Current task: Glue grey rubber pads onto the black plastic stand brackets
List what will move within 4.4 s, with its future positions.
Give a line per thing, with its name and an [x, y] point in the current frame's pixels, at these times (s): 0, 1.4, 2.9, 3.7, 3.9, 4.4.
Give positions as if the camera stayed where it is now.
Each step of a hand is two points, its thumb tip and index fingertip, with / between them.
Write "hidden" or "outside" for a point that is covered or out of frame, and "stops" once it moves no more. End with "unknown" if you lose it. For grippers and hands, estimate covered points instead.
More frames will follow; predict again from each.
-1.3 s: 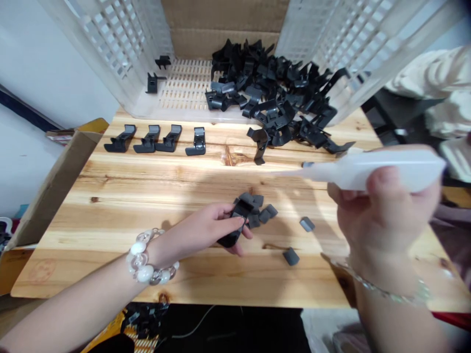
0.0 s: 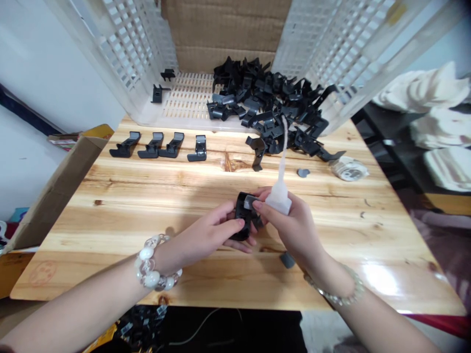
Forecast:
black plastic stand bracket: [242, 217] [246, 219] [239, 219] [241, 221] [238, 226] [239, 229]
grey rubber pad: [249, 203] [247, 205] [242, 206] [244, 207] [242, 209] [242, 211]
left hand: [248, 221]/[255, 215] [252, 224]/[261, 211] [243, 207]/[253, 215] [244, 208]/[251, 213] [243, 207]/[244, 204] [245, 211]/[241, 211]
right hand: [254, 202]/[259, 201] [252, 205]/[259, 205] [248, 206]/[260, 201] [250, 207]/[261, 202] [249, 210]/[258, 205] [247, 210]/[255, 206]

